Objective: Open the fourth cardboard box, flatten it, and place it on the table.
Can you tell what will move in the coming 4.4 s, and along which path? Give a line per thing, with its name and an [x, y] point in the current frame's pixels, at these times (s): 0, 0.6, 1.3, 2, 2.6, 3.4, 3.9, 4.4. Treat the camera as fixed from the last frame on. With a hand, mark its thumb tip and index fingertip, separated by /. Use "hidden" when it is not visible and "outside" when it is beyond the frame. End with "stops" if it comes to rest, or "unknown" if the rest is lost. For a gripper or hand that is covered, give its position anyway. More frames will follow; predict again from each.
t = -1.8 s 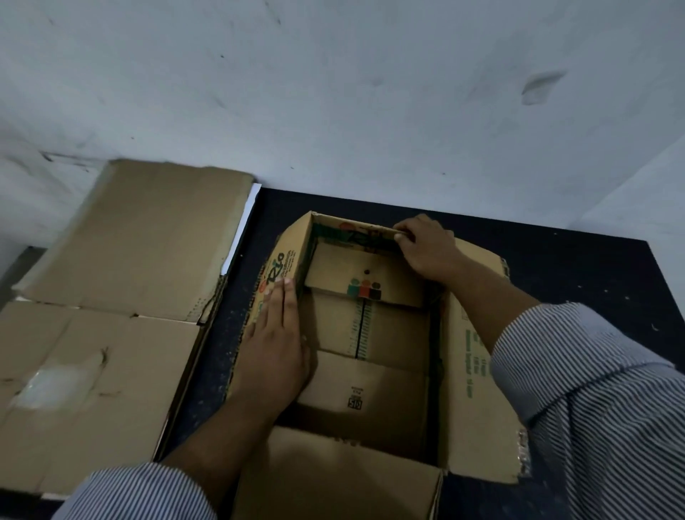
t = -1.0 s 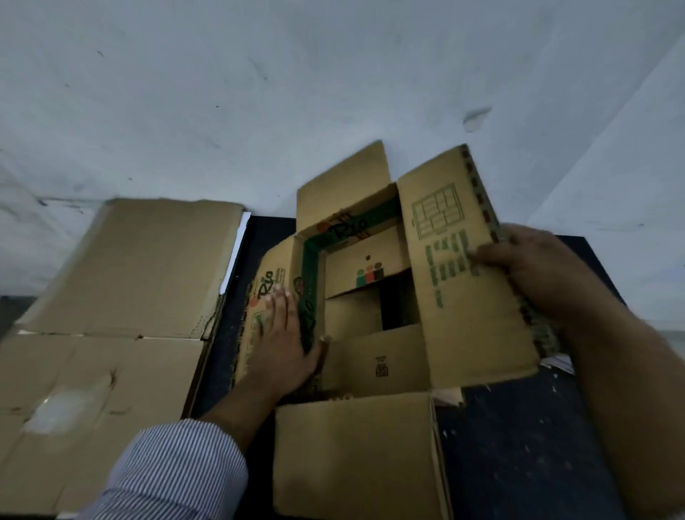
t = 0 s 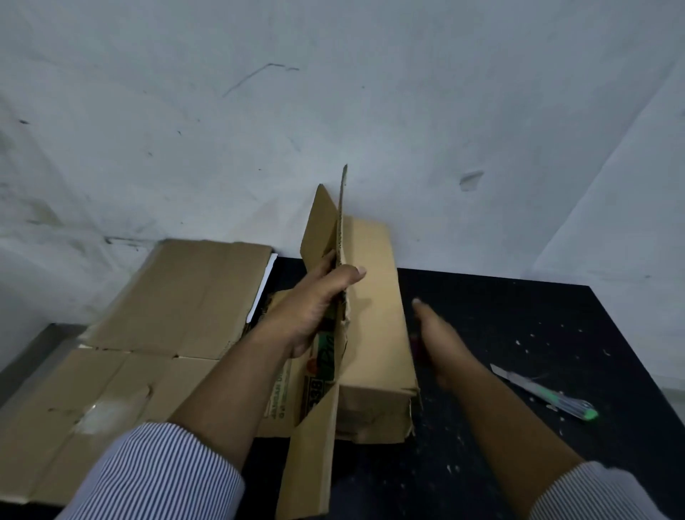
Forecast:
cardboard box with green and red print: [353, 338] [400, 332] [398, 334] [400, 321] [404, 321] [367, 389] stops
left hand: [364, 272]/[364, 260] [379, 257]/[373, 247] [397, 280]/[374, 237] [389, 261]/[378, 237] [398, 264]/[394, 243] [308, 352]/[292, 319] [350, 416]/[342, 375] [348, 418]/[340, 378]
right hand: [412, 299]/[393, 319] [498, 293]/[475, 288] [412, 294]/[418, 279] [426, 301]/[408, 305] [472, 299]/[452, 312] [444, 381]/[445, 387] [438, 387]/[447, 396] [393, 413]/[402, 375]

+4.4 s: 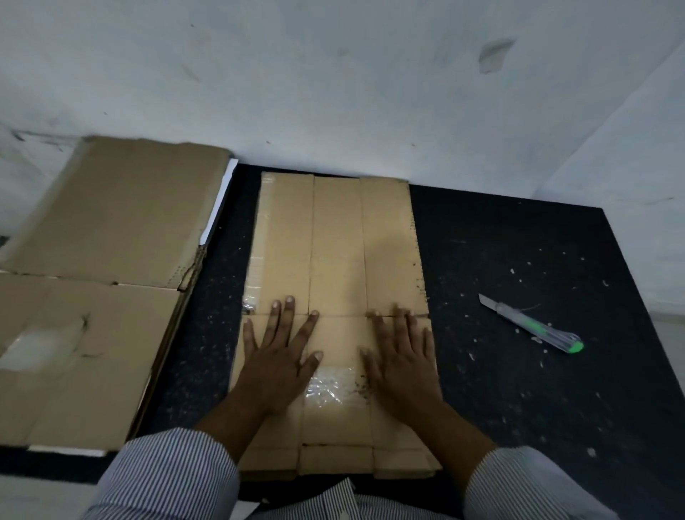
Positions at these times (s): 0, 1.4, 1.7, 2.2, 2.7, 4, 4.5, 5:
cardboard box with green and red print: [337, 322] [339, 319] [341, 323] [344, 316] [344, 317] [342, 296] stops
left hand: [317, 353]/[310, 311] [312, 432]/[297, 382] [313, 400]/[296, 351] [314, 322]/[283, 278] [314, 323]/[286, 279] [307, 227]/[289, 198] stops
right hand: [366, 348]/[380, 308] [356, 417]/[366, 370] [374, 423]/[392, 375] [376, 371]/[402, 333] [363, 240]/[392, 217] [289, 189]/[286, 174] [279, 185]/[275, 171] [381, 217]/[397, 196]

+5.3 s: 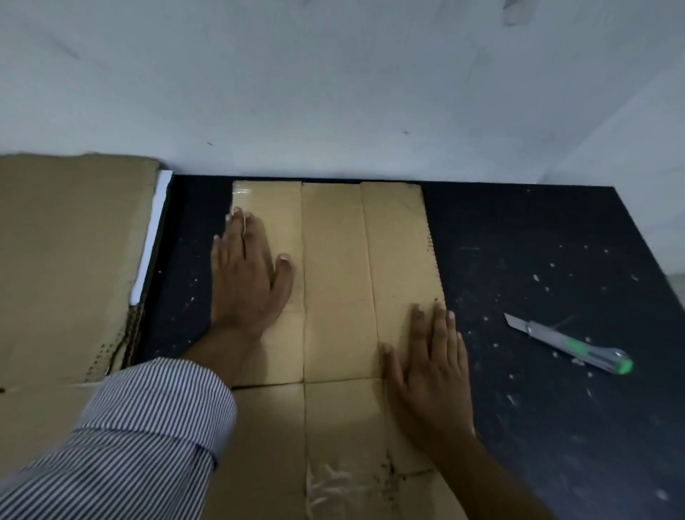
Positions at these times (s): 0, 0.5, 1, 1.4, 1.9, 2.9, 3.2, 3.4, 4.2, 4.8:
cardboard box with green and red print: [342, 359] [350, 415] [378, 455] [172, 438] outside outside outside outside outside outside
left hand: [283, 255]/[249, 216] [254, 371]/[203, 343] [238, 398]/[235, 421] outside outside outside outside outside outside outside
right hand: [392, 349]/[426, 305] [396, 369]/[433, 332] [451, 360]/[461, 368] [358, 313]/[359, 318] [82, 319]/[96, 322] [103, 331]/[136, 300] [105, 327]/[129, 299] [112, 325]/[128, 302] [88, 407]/[91, 396] [77, 483]/[84, 513]

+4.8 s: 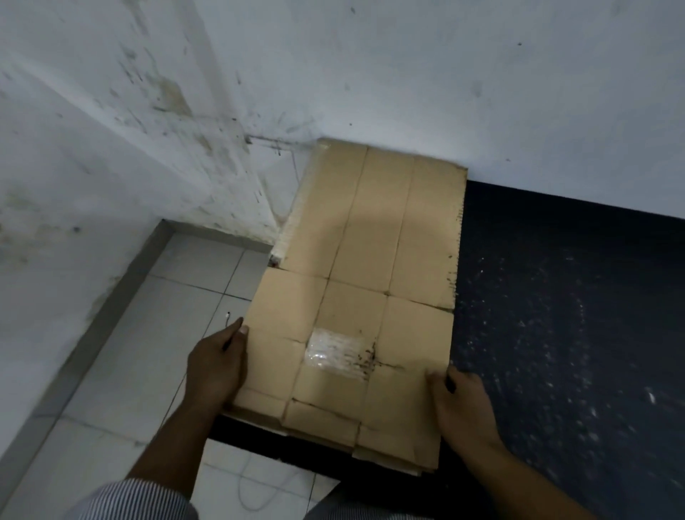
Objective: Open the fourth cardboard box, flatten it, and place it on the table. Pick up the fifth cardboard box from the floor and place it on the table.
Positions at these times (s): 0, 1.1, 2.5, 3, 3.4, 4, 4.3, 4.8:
cardboard box with green and red print: [353, 300] [358, 285] stops
left hand: [243, 327]/[242, 317] [541, 459]/[539, 467] outside outside outside outside outside outside
right hand: [432, 370]/[432, 391] [632, 462]/[616, 472] outside outside outside outside outside outside

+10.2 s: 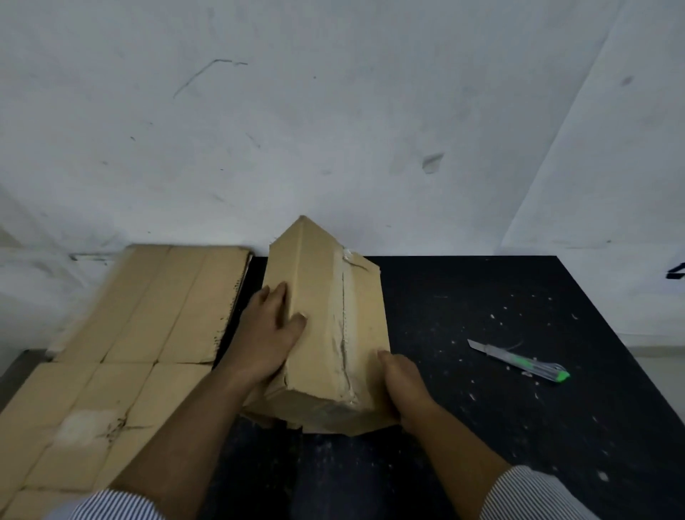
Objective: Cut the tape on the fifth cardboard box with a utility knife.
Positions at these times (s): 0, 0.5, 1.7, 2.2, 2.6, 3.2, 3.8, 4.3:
plain cardboard box with torn seam: [324, 327] [318, 347] [328, 342] [318, 348] [313, 348] [316, 352] stops
grey and green utility knife: [521, 362] [521, 362] [455, 312] [340, 300] [321, 275] [313, 275] [312, 274] [310, 286]
left hand: [307, 313]/[285, 278] [325, 381]/[303, 332] [332, 373]/[311, 338] [304, 307]/[294, 283] [298, 266]/[305, 265] [303, 265]/[304, 272] stops
right hand: [381, 353]/[380, 356] [364, 369]/[387, 339] [473, 326]/[468, 332] [347, 317]/[343, 287] [316, 297]/[324, 262] [304, 297]/[318, 262] [298, 298]/[316, 263] [299, 312]/[315, 283]

